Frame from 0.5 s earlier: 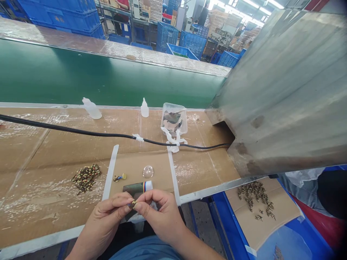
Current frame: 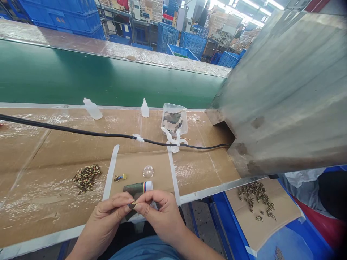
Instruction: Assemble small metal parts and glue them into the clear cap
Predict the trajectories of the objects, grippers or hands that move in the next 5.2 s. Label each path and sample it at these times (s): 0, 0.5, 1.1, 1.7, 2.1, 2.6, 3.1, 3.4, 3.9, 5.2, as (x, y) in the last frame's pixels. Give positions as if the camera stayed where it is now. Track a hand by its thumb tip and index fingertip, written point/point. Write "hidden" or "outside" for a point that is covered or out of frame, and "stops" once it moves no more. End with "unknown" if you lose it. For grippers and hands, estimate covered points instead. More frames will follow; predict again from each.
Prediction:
small blue and gold metal figurine: (133, 205) (136, 204) (140, 206) (143, 207) (144, 207) (145, 204) stops
left hand: (132, 207)/(130, 203) (133, 206)/(134, 205) (137, 206)/(140, 206) (138, 209)/(147, 207) (140, 208)/(147, 210) (141, 206)/(147, 209) (139, 205)/(145, 206) (139, 205)/(146, 205) (141, 204)/(146, 204) (142, 204)/(146, 209)
right hand: (135, 206)/(134, 208) (141, 204)/(138, 208) (144, 205)/(142, 209) (147, 205)/(146, 210) (147, 205)/(146, 209) (148, 204)/(147, 208) (146, 204)/(147, 206) (147, 202)/(147, 206) (149, 203)/(147, 208) (150, 204)/(146, 209)

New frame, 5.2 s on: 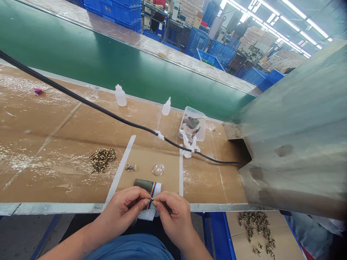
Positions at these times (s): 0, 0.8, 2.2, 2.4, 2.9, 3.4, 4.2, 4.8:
left hand: (148, 199)/(151, 205) (147, 199)/(151, 205) (145, 199)/(149, 194) (145, 198)/(149, 196) (144, 202)/(149, 199) (143, 203)/(150, 202) (143, 199)/(148, 196) (146, 202)/(150, 198)
right hand: (156, 202)/(151, 205) (156, 202)/(148, 202) (155, 203)/(150, 201) (156, 202)/(151, 199) (156, 205)/(151, 204) (158, 206)/(150, 204) (155, 200)/(152, 196) (157, 196)/(153, 191)

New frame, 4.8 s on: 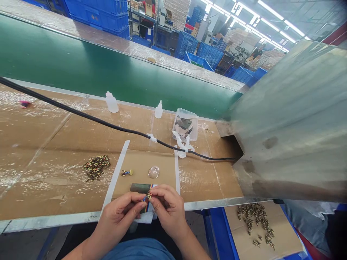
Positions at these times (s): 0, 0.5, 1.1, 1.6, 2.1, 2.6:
camouflage and white sheet with colored stripes: (145, 191) (145, 191) (148, 200) (147, 199) (148, 199) (148, 203)
right hand: (153, 199)/(149, 194) (156, 202)/(153, 191) (149, 219)/(146, 215) (151, 213)/(147, 210) (151, 213)/(147, 210) (152, 216)/(151, 205)

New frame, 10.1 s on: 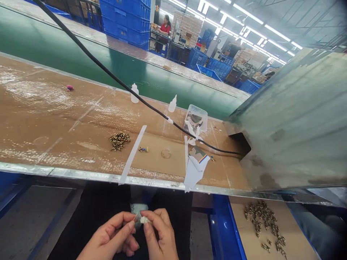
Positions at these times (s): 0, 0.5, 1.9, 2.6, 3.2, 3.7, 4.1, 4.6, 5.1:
thin wooden toothpick: (135, 218) (136, 223) (125, 226) (131, 231) (128, 228) (130, 233) (129, 231) (131, 234) (129, 235)
small blade with tape-wrapped handle: (144, 220) (143, 223) (152, 218) (142, 232) (143, 230) (140, 235) stops
left hand: (138, 223)/(140, 228) (139, 226)/(138, 240) (124, 233)/(126, 238) (133, 232)/(130, 247) (130, 233)/(128, 242) (133, 234)/(128, 249) (132, 233)/(130, 240) (133, 236)/(129, 247) (131, 234)/(126, 247)
right hand: (147, 224)/(140, 217) (142, 224)/(136, 220) (157, 217)/(155, 231) (138, 228)/(139, 247) (141, 230)/(141, 248) (136, 233)/(138, 252) (141, 228)/(141, 247) (135, 232)/(137, 252) (136, 231)/(137, 251)

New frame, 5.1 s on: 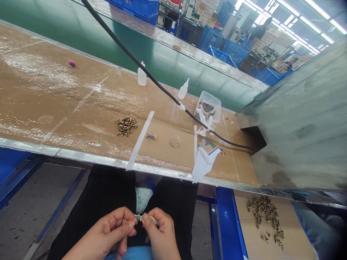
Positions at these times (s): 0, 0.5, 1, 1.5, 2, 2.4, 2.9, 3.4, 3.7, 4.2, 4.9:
thin wooden toothpick: (136, 219) (135, 217) (137, 216) (135, 209) (138, 215) (138, 216) (134, 213) (137, 214) (132, 215) (135, 210) (134, 212)
small blade with tape-wrapped handle: (146, 219) (145, 217) (144, 218) (149, 212) (145, 218) (145, 218) (147, 216) (144, 216) (162, 201) (145, 214) (152, 203)
right hand: (143, 215)/(143, 232) (144, 214)/(142, 231) (142, 215)/(142, 233) (151, 206)/(151, 222) (143, 214)/(143, 231) (144, 215)/(143, 230) (149, 211)/(149, 227) (142, 213)/(143, 230) (163, 199)/(159, 212) (150, 204)/(149, 220) (152, 203)/(151, 219)

